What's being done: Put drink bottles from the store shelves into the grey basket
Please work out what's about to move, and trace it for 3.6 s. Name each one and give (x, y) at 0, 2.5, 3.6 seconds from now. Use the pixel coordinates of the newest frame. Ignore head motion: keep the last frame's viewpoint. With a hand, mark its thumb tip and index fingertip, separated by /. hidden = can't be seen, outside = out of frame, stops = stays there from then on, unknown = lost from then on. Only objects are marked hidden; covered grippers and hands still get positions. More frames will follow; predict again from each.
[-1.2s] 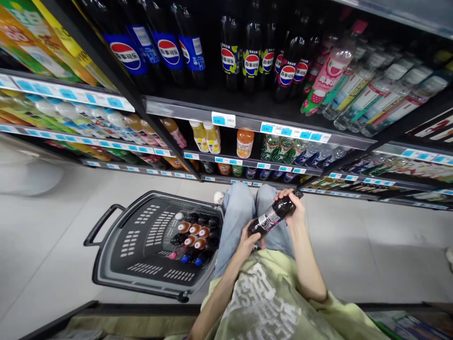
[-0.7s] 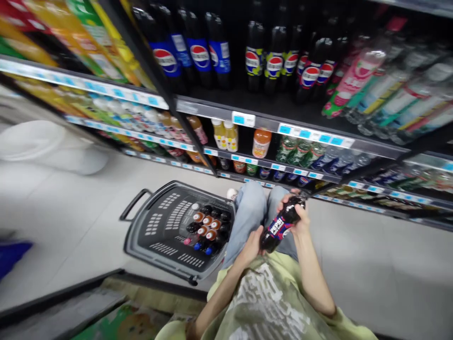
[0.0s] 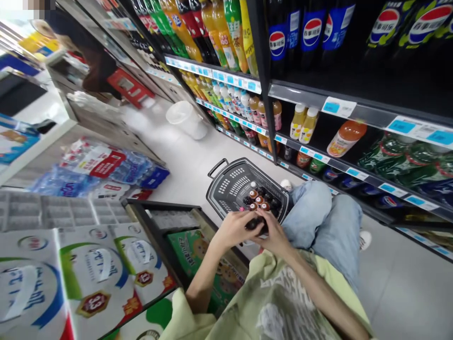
right hand: (257, 232)/(259, 209) (274, 209)/(274, 208) (334, 206)/(335, 210)

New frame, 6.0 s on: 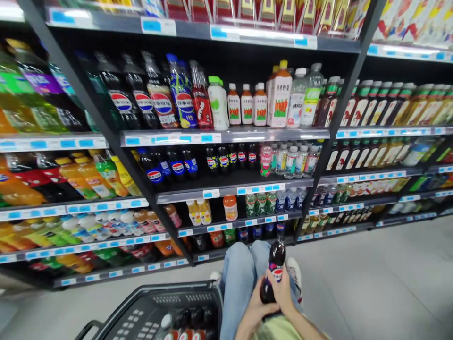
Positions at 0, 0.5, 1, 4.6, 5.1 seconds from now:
dark Pepsi bottle with black and pink label: (273, 271) (280, 268) (280, 266) (289, 272) (287, 273)
right hand: (269, 271)/(272, 263) (278, 264)/(280, 258) (279, 261)/(285, 260) unknown

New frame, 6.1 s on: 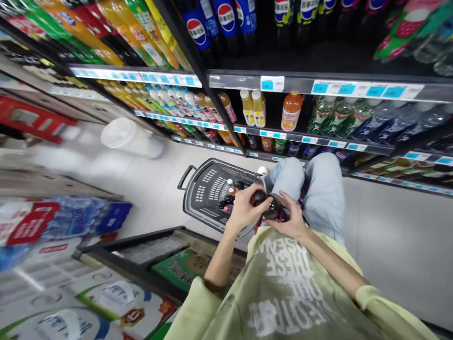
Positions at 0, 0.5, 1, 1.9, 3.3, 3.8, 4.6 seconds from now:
dark Pepsi bottle with black and pink label: (270, 206) (218, 196) (222, 192) (225, 189) hidden hidden hidden
left hand: (270, 198)/(266, 197) (212, 192)/(207, 197) unknown
right hand: (266, 220)/(278, 191) (261, 200)/(257, 198) (264, 196)/(260, 196) (264, 191)/(257, 188) (284, 173)/(280, 174) (278, 180)/(280, 177) (381, 54)/(412, 39)

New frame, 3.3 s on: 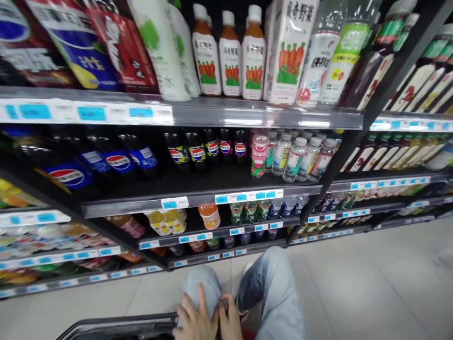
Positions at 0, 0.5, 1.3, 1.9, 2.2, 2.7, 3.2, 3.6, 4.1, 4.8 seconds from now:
dark Pepsi bottle with black and pink label: (240, 147) (240, 147) (240, 147) (238, 148) (238, 147) (231, 166) (245, 257) (240, 274) (234, 277) (222, 296)
left hand: (212, 305)/(198, 286) (208, 274)/(202, 265) (203, 270)/(201, 266) (197, 274)/(196, 268) (196, 275)/(195, 269) (196, 275)/(196, 269) (203, 273)/(200, 270) (206, 273)/(203, 272) (213, 271)/(215, 264) (211, 272)/(214, 265)
right hand: (219, 303)/(217, 305) (217, 316)/(219, 305) (250, 185)/(263, 175) (230, 156)/(243, 147) (231, 157)/(243, 149) (215, 174)/(226, 170) (227, 280)/(229, 268) (233, 292)/(241, 279) (230, 292)/(235, 278) (224, 314)/(223, 291)

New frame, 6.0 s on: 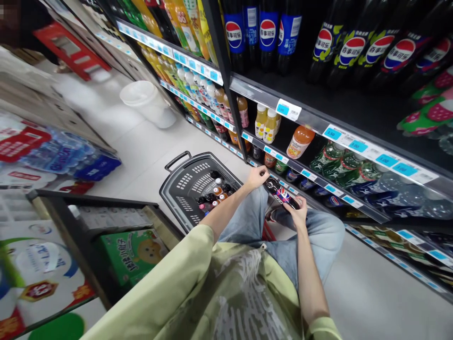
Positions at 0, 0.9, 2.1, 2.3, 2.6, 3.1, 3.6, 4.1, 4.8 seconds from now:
dark Pepsi bottle with black and pink label: (282, 194) (280, 192) (260, 207) (259, 213) (250, 218) (186, 197) (189, 190) (205, 184) hidden
left hand: (266, 174)/(266, 176) (266, 172)/(266, 176) (246, 190)/(245, 192) (244, 199)/(242, 200) (231, 203)/(229, 206) (180, 187)/(176, 188) (183, 187)/(181, 186) (205, 181)/(202, 181) unknown
right hand: (284, 203)/(295, 198) (295, 197)/(288, 200) (264, 221)/(265, 205) (271, 216)/(265, 212) (267, 216)/(259, 222) (263, 217)/(261, 214) (256, 214)/(260, 217) (258, 213)/(262, 219) (257, 214)/(260, 216)

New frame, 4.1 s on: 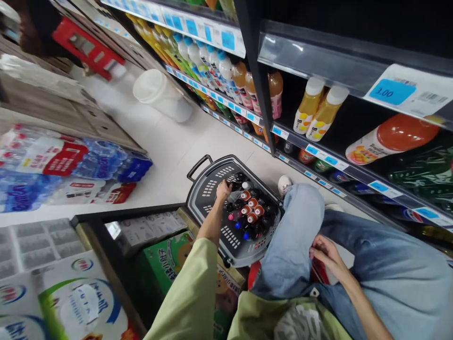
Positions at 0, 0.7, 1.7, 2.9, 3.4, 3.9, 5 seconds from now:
pink strawberry drink bottle: outside outside outside hidden hidden (404, 232) (219, 201)
right hand: (309, 247)/(313, 251) (306, 244)/(309, 245) (304, 236)/(307, 234) unknown

